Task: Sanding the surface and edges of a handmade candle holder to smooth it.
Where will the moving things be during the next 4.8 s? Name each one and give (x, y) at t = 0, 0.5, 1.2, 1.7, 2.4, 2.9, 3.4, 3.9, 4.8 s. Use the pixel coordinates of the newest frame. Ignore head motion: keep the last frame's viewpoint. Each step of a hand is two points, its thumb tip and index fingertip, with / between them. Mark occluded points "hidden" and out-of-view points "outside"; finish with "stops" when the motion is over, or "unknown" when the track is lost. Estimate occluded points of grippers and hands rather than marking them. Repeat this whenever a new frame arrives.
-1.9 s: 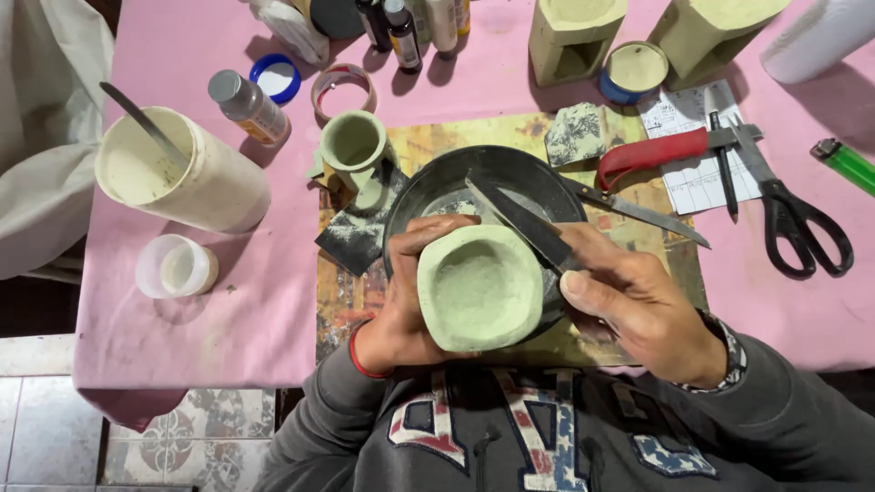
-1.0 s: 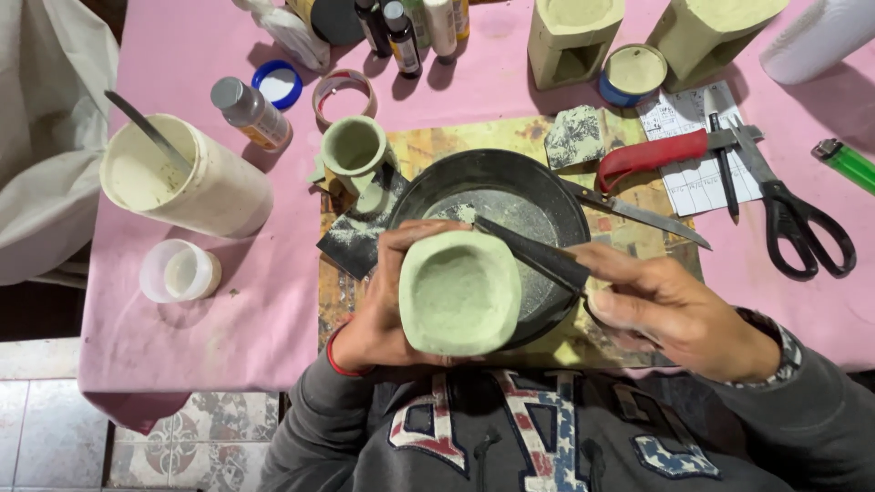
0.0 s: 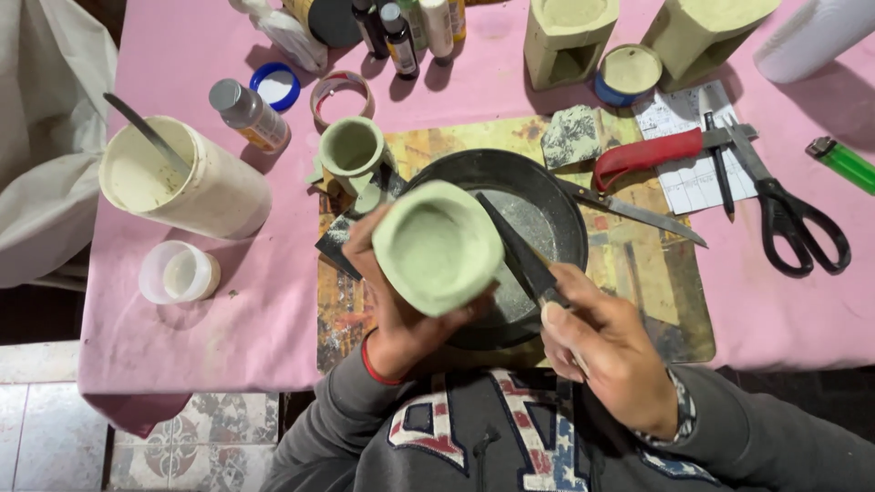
pale green candle holder: (437, 247) (443, 245) (451, 266) (475, 301) (474, 302) (456, 277) (478, 293) (461, 278) (470, 253)
black sandpaper on a backing board: (524, 257) (514, 229) (526, 242) (512, 234) (523, 245) (527, 235) (517, 231) (537, 245) (526, 218)
left hand: (492, 288)/(388, 212) (497, 265)/(384, 219) (489, 318)/(411, 214) (482, 371)/(455, 235) (477, 370)/(449, 239) (479, 340)/(424, 219) (485, 360)/(458, 228) (481, 337)/(430, 216) (508, 291)/(417, 216)
right hand: (553, 311)/(525, 273) (544, 289)/(515, 264) (571, 299)/(525, 254) (571, 283)/(540, 251) (587, 292)/(545, 262) (586, 284)/(540, 252) (569, 276)/(536, 249) (601, 290)/(552, 263) (564, 274)/(528, 251)

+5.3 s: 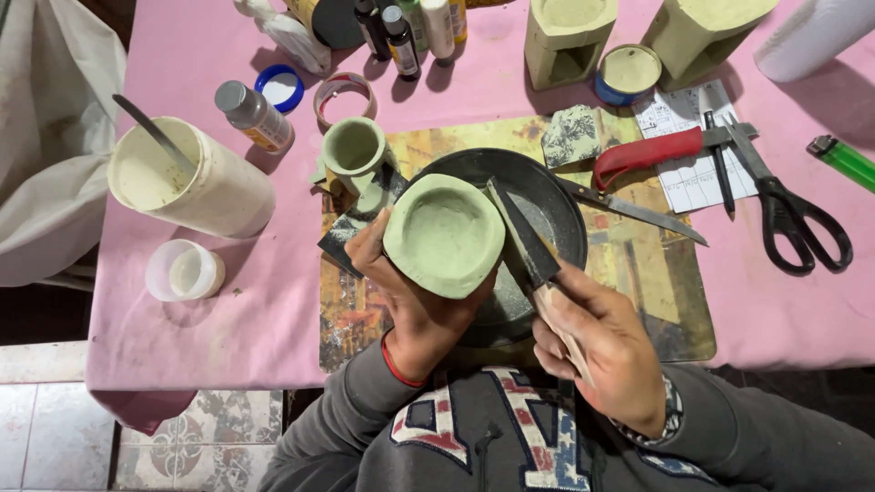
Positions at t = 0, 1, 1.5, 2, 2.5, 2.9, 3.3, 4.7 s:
pale green candle holder: (444, 236) (477, 267) (443, 248) (437, 264) (453, 250) (483, 274) (484, 268) (427, 233)
black sandpaper on a backing board: (525, 241) (500, 193) (534, 246) (534, 241) (533, 253) (508, 201) (511, 198) (510, 243)
left hand: (489, 254)/(385, 213) (509, 310)/(427, 217) (483, 300)/(400, 204) (468, 326)/(402, 205) (494, 285)/(398, 211) (508, 322)/(440, 220) (518, 312)/(435, 222) (479, 275)/(373, 202)
right hand: (558, 295)/(526, 273) (559, 241)/(528, 230) (586, 299)/(548, 258) (604, 285)/(562, 246) (565, 313)/(533, 293) (558, 254)/(522, 223) (553, 253)/(535, 257) (534, 289)/(507, 245)

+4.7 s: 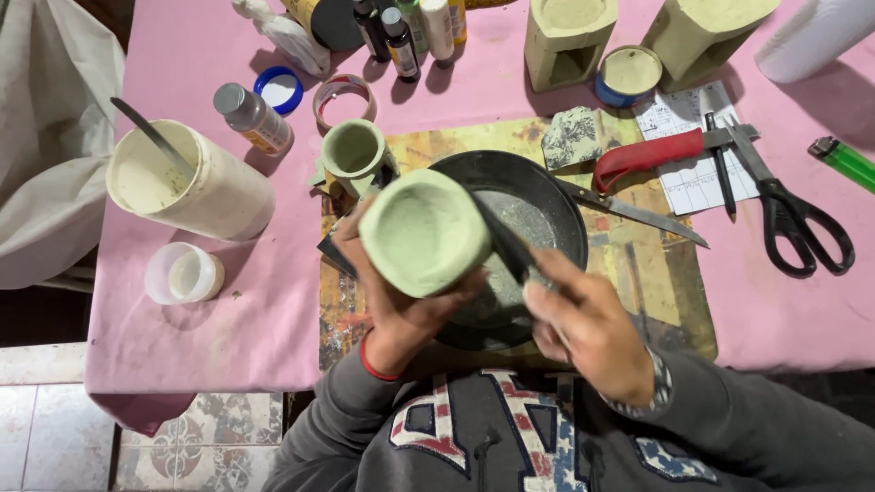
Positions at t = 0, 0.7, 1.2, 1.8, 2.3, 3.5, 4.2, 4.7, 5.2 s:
pale green candle holder: (424, 234) (426, 233) (394, 230) (457, 254) (452, 262) (423, 259) (421, 243) (446, 261) (417, 252)
black sandpaper on a backing board: (507, 243) (508, 245) (538, 252) (539, 244) (503, 240) (482, 270) (478, 266) (499, 226) (470, 261)
left hand: (476, 276)/(369, 203) (480, 271)/(373, 204) (409, 253)/(360, 192) (392, 231)/(434, 213) (421, 236)/(457, 220) (397, 225)/(441, 218) (384, 210)/(426, 204) (411, 221)/(449, 215) (392, 216)/(436, 206)
right hand: (532, 289)/(504, 245) (538, 301)/(514, 260) (572, 310)/(555, 261) (567, 310)/(557, 247) (529, 311)/(520, 254) (519, 342)/(503, 286) (518, 336)/(499, 281) (531, 296)/(510, 235) (510, 328)/(487, 276)

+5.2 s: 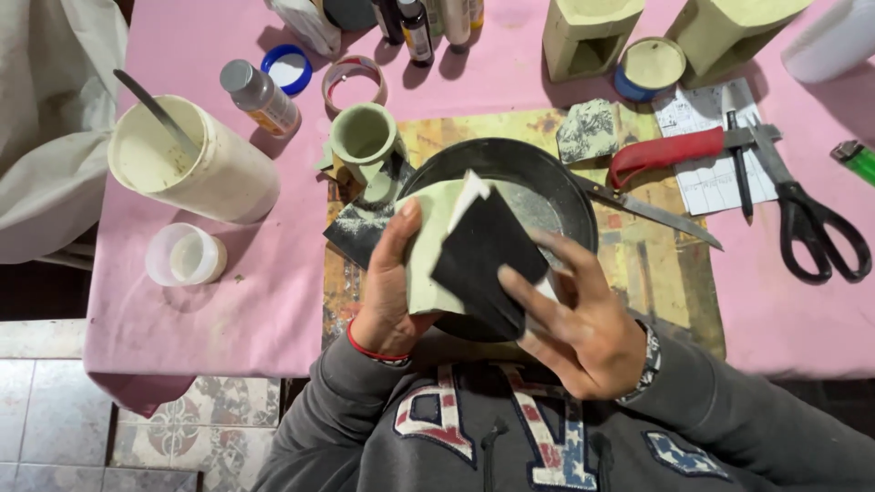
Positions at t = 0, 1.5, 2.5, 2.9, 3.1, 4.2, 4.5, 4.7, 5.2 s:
pale green candle holder: (433, 243) (452, 242) (437, 231) (446, 245) (446, 252) (465, 258) (448, 253) (461, 259) (441, 240)
black sandpaper on a backing board: (489, 256) (532, 249) (601, 210) (514, 246) (525, 249) (560, 225) (514, 273) (516, 237) (511, 270)
left hand: (410, 205)/(455, 197) (503, 295)/(400, 203) (484, 278)/(400, 188) (452, 252)/(417, 196) (439, 249)/(419, 202) (423, 231)/(452, 214) (427, 229)/(448, 205) (441, 233)/(444, 201) (411, 226)/(433, 200)
right hand: (527, 325)/(509, 272) (556, 309)/(527, 265) (636, 281)/(601, 222) (539, 324)/(529, 259) (549, 330)/(543, 267) (564, 298)/(570, 236) (540, 346)/(533, 285) (541, 321)/(536, 255) (540, 349)/(530, 288)

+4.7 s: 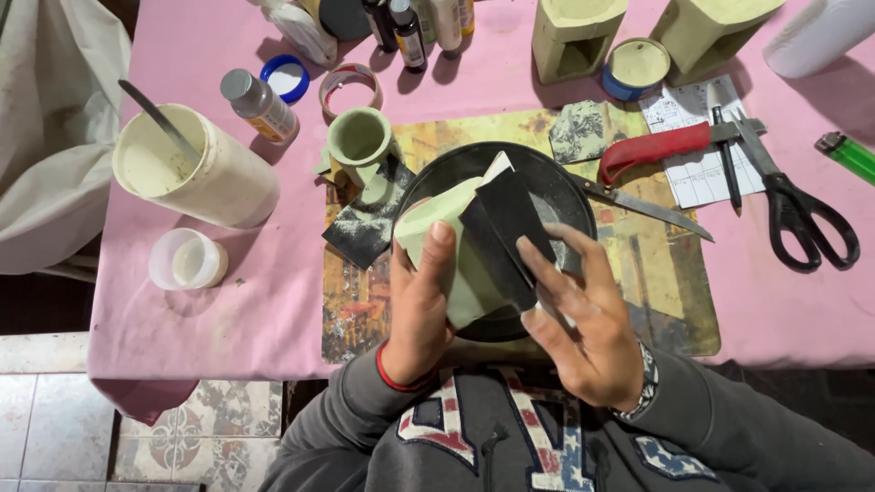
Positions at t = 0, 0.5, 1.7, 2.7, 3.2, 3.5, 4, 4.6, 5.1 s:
pale green candle holder: (455, 253) (435, 235) (462, 260) (479, 246) (470, 235) (463, 220) (494, 241) (478, 228) (462, 225)
black sandpaper on a backing board: (507, 230) (503, 262) (529, 230) (553, 235) (584, 222) (547, 235) (547, 206) (562, 220) (549, 235)
left hand: (435, 228)/(437, 199) (405, 221)/(427, 198) (397, 243)/(446, 216) (410, 231)/(449, 207) (488, 268)/(442, 196) (501, 262)/(436, 190) (524, 314)/(453, 208) (520, 297)/(432, 193) (509, 281)/(409, 204)
right hand: (534, 311)/(527, 247) (533, 338)/(521, 277) (552, 299)/(544, 239) (580, 300)/(551, 259) (610, 292)/(588, 243) (572, 303)/(557, 243) (587, 267)/(548, 237) (586, 286)/(556, 252) (578, 303)/(542, 265)

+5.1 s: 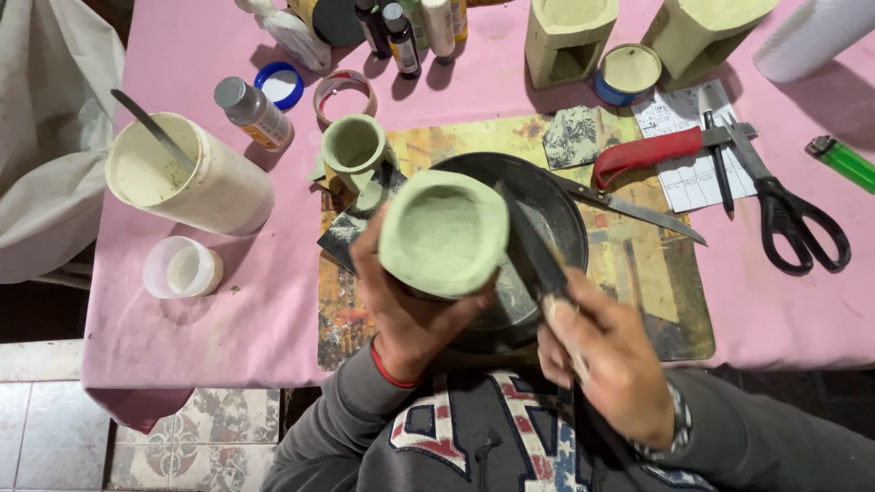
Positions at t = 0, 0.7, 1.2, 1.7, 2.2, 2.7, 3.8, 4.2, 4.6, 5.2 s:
pale green candle holder: (444, 234) (430, 232) (458, 242) (453, 238) (434, 231) (471, 242) (445, 239) (450, 245) (468, 255) (455, 236)
black sandpaper on a backing board: (532, 242) (524, 255) (524, 219) (522, 220) (522, 250) (529, 197) (537, 244) (537, 239) (531, 220) (544, 233)
left hand: (491, 288)/(391, 214) (489, 285)/(389, 212) (505, 301)/(404, 217) (506, 293)/(397, 219) (489, 279)/(381, 211) (518, 297)/(412, 223) (490, 304)/(394, 212) (486, 317)/(405, 211) (485, 334)/(424, 212) (500, 300)/(409, 212)
right hand: (561, 309)/(527, 271) (553, 311)/(523, 276) (545, 285)/(535, 292) (541, 278)/(526, 287) (539, 302)/(514, 262) (550, 268)/(544, 279) (567, 312)/(534, 260) (575, 304)/(540, 262) (583, 277)/(548, 277) (574, 296)/(540, 269)

